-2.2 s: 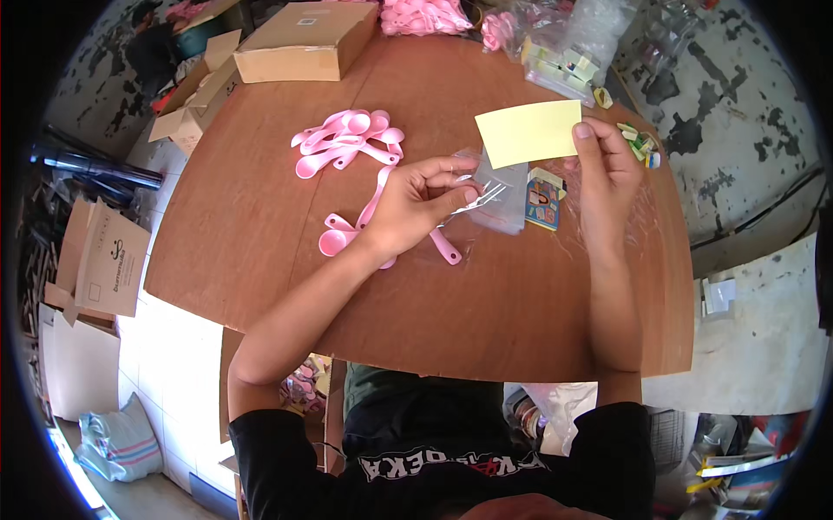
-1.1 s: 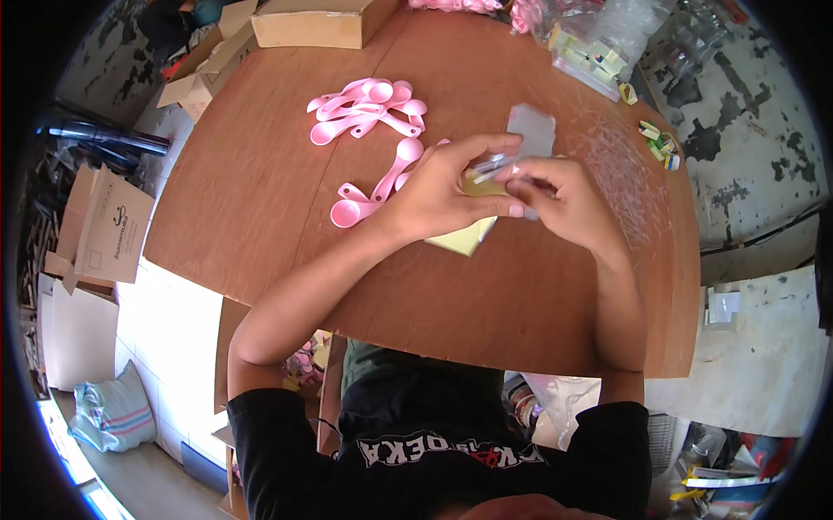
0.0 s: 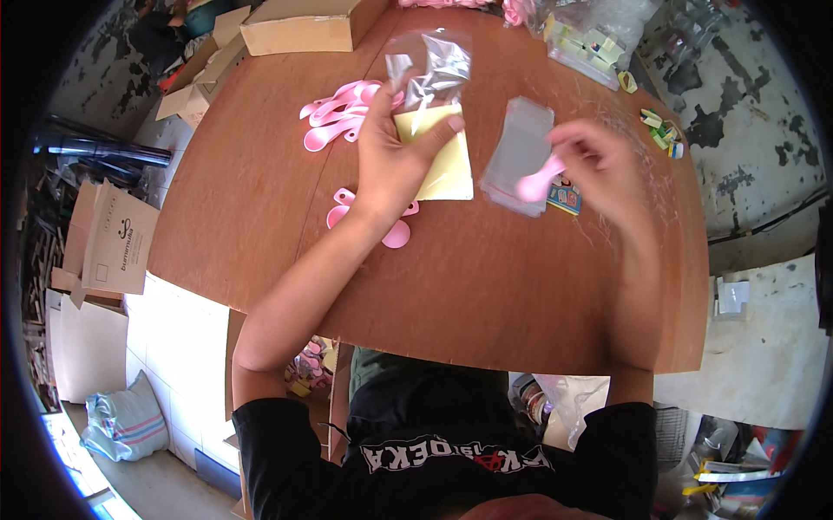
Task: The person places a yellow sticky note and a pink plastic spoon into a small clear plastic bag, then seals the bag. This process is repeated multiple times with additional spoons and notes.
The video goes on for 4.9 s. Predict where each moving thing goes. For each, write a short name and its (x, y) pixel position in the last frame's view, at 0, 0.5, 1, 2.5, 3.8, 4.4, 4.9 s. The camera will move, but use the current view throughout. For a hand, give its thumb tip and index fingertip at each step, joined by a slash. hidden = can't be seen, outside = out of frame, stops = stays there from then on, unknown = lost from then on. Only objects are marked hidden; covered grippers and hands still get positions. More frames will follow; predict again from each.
yellow paper card: (436, 153) (474, 214) (483, 225) (479, 258) (484, 218) (489, 226) (488, 228)
small clear plastic bag: (432, 114) (486, 193) (495, 201) (498, 232) (497, 189) stops
pink plastic spoon: (544, 175) (609, 137) (547, 161) (510, 228) (502, 194) (504, 200) (504, 203)
left hand: (461, 124)/(427, 79) (505, 216)/(505, 154) (512, 225)/(517, 156) (505, 199)/(518, 173) (489, 156)/(490, 138) (477, 142)/(470, 126) (471, 133)/(473, 134)
right hand: (562, 153)/(553, 140) (656, 117)/(658, 98) (569, 133)/(571, 117) (544, 174)/(545, 168) (537, 198)/(534, 165) (519, 184)/(512, 178) (519, 187)/(511, 178)

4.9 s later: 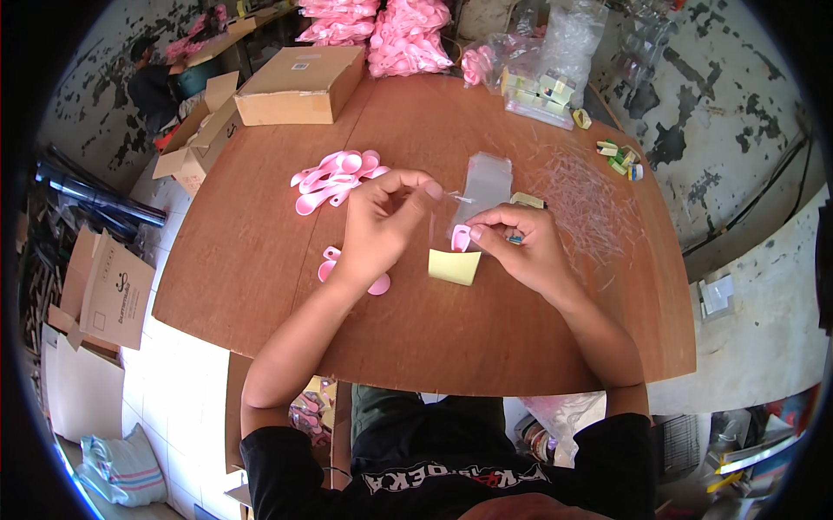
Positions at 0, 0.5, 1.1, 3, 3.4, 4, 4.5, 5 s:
yellow paper card: (453, 266) (451, 258) (443, 273) (455, 263) (397, 415) hidden hidden hidden
small clear plastic bag: (456, 237) (455, 234) (450, 246) (456, 251) (404, 403) hidden hidden hidden
pink plastic spoon: (459, 242) (457, 235) (451, 247) (461, 230) (412, 393) hidden hidden hidden
left hand: (430, 189)/(432, 190) (424, 182)/(435, 187) (411, 173)/(433, 178) (434, 226)/(441, 210) (394, 405)/(426, 375) (424, 447)/(430, 438) (456, 399)/(471, 376) (461, 268)/(471, 232)
right hand: (476, 229)/(470, 223) (483, 220)/(474, 214) (479, 230)/(470, 223) (480, 234)/(476, 220) (490, 243)/(483, 216) (480, 232)/(485, 228) (485, 216)/(485, 219) (503, 196)/(500, 201)

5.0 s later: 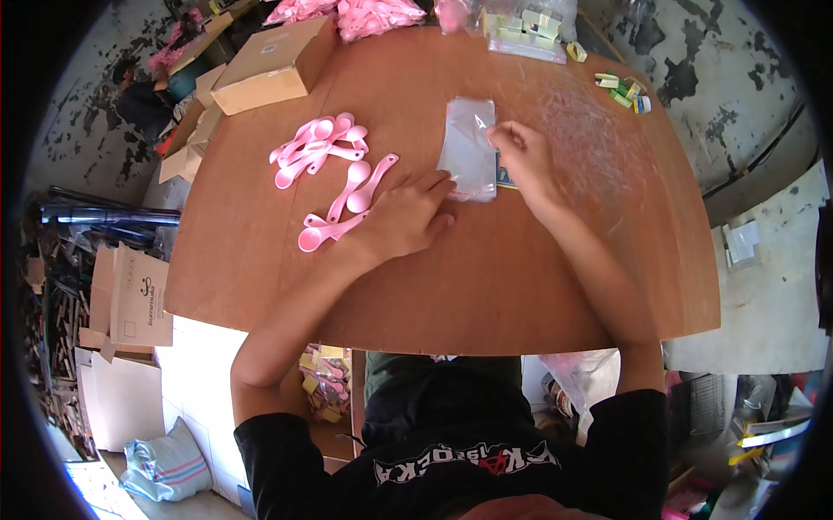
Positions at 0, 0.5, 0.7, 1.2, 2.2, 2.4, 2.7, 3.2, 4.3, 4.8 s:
small clear plastic bag: (469, 151) (452, 156) (455, 134) (396, 160) (426, 211) (416, 206) (411, 191) (404, 225) (420, 195) (392, 185)
yellow paper card: hidden hidden (511, 173) (508, 171) (448, 148) (475, 126) (488, 112) (450, 166) (411, 238) (394, 227)
left hand: (446, 219)/(452, 179) (452, 173)/(438, 131) (422, 160)/(391, 122) (406, 149)/(400, 135) (442, 202)/(449, 196) (436, 198)/(442, 190) (434, 197)/(440, 185) (432, 205)/(437, 197) (444, 211)/(434, 158) (428, 185)/(411, 136)
right hand: (485, 138)/(484, 144) (471, 141)/(465, 146) (494, 123)/(487, 129) (498, 164)/(490, 151) (495, 113)/(496, 109) (519, 99)/(517, 98) (530, 88)/(523, 86) (486, 137)/(487, 129) (456, 163)/(444, 141) (397, 172)/(390, 156)

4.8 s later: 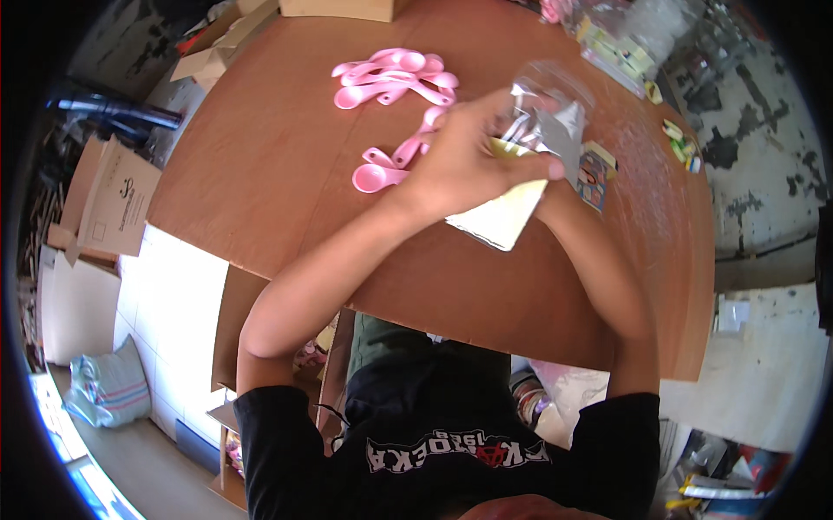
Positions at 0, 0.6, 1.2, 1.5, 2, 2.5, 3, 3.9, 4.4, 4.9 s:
small clear plastic bag: (526, 156) (486, 126) (479, 119) (479, 111) (508, 149) (516, 183) (527, 181) (534, 209) (544, 211) (563, 224)
yellow paper card: (502, 201) (485, 168) (476, 159) (476, 155) (490, 189) (498, 212) (502, 212) (507, 234) (525, 236) (525, 251)
pink plastic spoon: hidden hidden (523, 216) (524, 206) (655, 138) (629, 143) (593, 171) (633, 229) (633, 228) (660, 250)
left hand: (558, 173)/(550, 113) (525, 118)/(511, 81) (523, 107)/(499, 66) (525, 106)/(492, 57) (536, 170)/(534, 111) (545, 209)/(552, 148) (538, 148)/(546, 159) (540, 151)/(550, 158) (545, 187)/(568, 168) (540, 196)/(573, 182)
right hand: (492, 138)/(485, 118) (463, 170)/(457, 161) (493, 210)/(513, 199) (509, 215)/(525, 208) (679, 124)/(670, 108) (638, 123)/(638, 110) (580, 145)/(584, 133) (589, 179)/(586, 171) (582, 181)/(592, 166) (638, 174)/(641, 168)

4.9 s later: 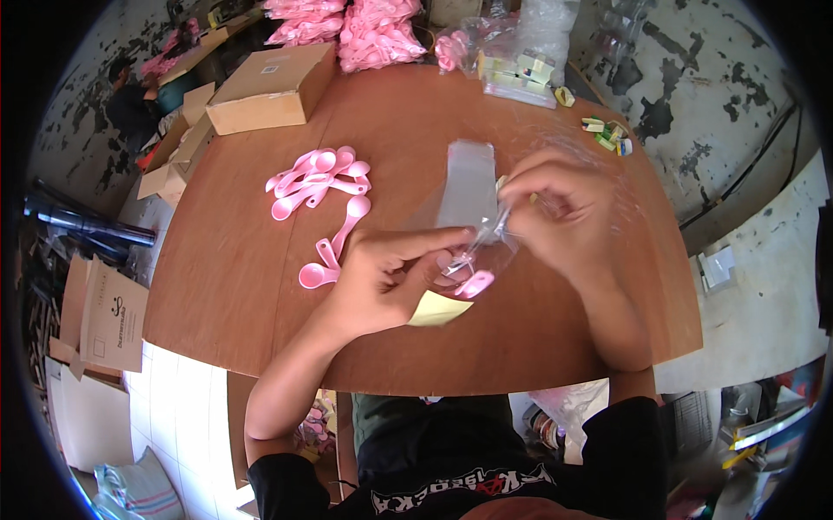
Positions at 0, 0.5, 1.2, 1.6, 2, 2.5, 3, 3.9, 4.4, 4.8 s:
small clear plastic bag: (462, 273) (428, 240) (424, 216) (442, 234) (454, 266) (452, 265) (442, 236) (397, 404) hidden hidden
yellow paper card: (437, 307) (419, 282) (427, 255) (442, 274) (454, 282) (451, 277) (436, 246) (413, 407) hidden hidden
pink plastic spoon: (471, 286) (450, 240) (446, 213) (463, 229) (468, 234) (467, 236) (455, 213) (392, 401) hidden hidden
small clear plastic bag: hidden hidden hidden hidden hidden hidden hidden (432, 208) (432, 208) (397, 216)
left hand: (438, 255)/(463, 232) (413, 209)/(424, 173) (451, 236)/(437, 183) (458, 247)/(448, 197) (430, 219)/(436, 209) (423, 231)/(436, 223) (433, 237)/(436, 213) (343, 389)/(351, 366) (328, 447)/(331, 431) (409, 290)/(435, 274)
right hand: (520, 199)/(518, 194) (571, 177)/(566, 167) (465, 216)/(455, 199) (476, 219)/(465, 210) (481, 222)/(475, 216) (485, 231)/(476, 225) (474, 224)/(470, 229) (505, 196)/(498, 195) (451, 241)/(448, 216) (407, 246)/(398, 219)

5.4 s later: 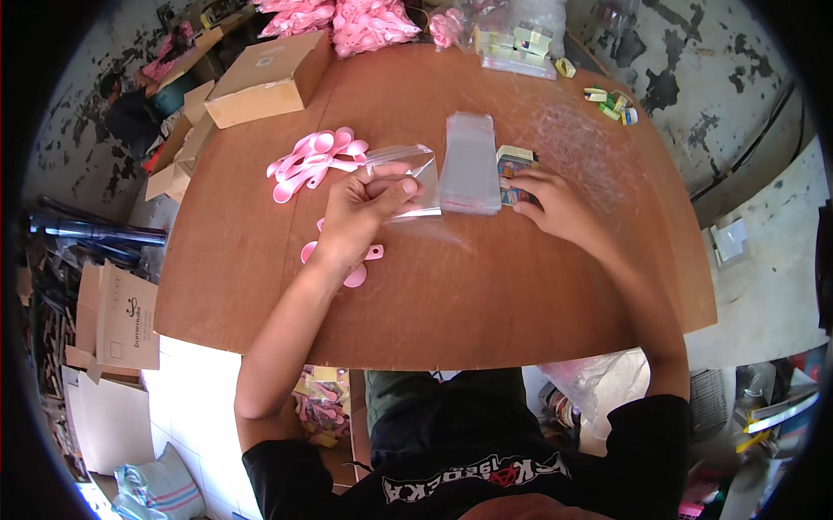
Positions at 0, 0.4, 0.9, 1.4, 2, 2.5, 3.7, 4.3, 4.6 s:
small clear plastic bag: (401, 183) (384, 189) (400, 232) (393, 216) (382, 166) (380, 219) (364, 200) (388, 237) (389, 240)
yellow paper card: (517, 183) (523, 163) (465, 157) (576, 122) (409, 235) (464, 126) (416, 207) (466, 143) (453, 151)
left hand: (410, 184)/(412, 172) (400, 180)/(402, 165) (428, 209)/(430, 177) (418, 200)/(421, 177) (399, 190)/(373, 154) (409, 194)/(406, 161) (385, 182)/(375, 168) (402, 212)/(409, 157) (406, 213)/(414, 160)
right hand: (520, 204)/(514, 185) (560, 159)/(564, 154) (513, 136)/(512, 128) (605, 113)/(601, 117) (443, 188)/(425, 195) (513, 116)/(506, 112) (454, 165)/(442, 177) (518, 128)/(514, 124) (511, 128)/(511, 125)

